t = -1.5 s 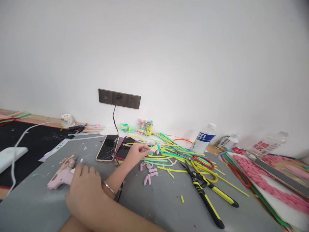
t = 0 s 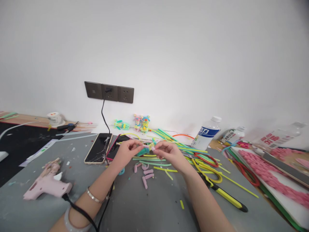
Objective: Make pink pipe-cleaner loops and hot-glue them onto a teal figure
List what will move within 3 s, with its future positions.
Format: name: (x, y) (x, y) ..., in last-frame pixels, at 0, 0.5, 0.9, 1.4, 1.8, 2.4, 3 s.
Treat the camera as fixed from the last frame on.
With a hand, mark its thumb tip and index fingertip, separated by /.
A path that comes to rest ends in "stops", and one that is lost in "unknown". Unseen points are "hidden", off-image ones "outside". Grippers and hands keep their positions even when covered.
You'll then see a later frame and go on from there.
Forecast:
pink pipe-cleaner loop: (146, 146) (148, 152) (149, 155) (149, 157) stops
pink pipe-cleaner loop: (153, 149) (153, 150) (152, 152) (152, 154) (152, 155) (152, 156) (151, 157)
left hand: (145, 145)/(142, 149) (148, 152)/(146, 155) (149, 154)/(146, 157) (150, 156)/(147, 159) stops
right hand: (153, 151)/(154, 153) (153, 148)/(155, 152) (153, 152)/(155, 155) (153, 155)/(156, 157) (152, 156)/(155, 158) stops

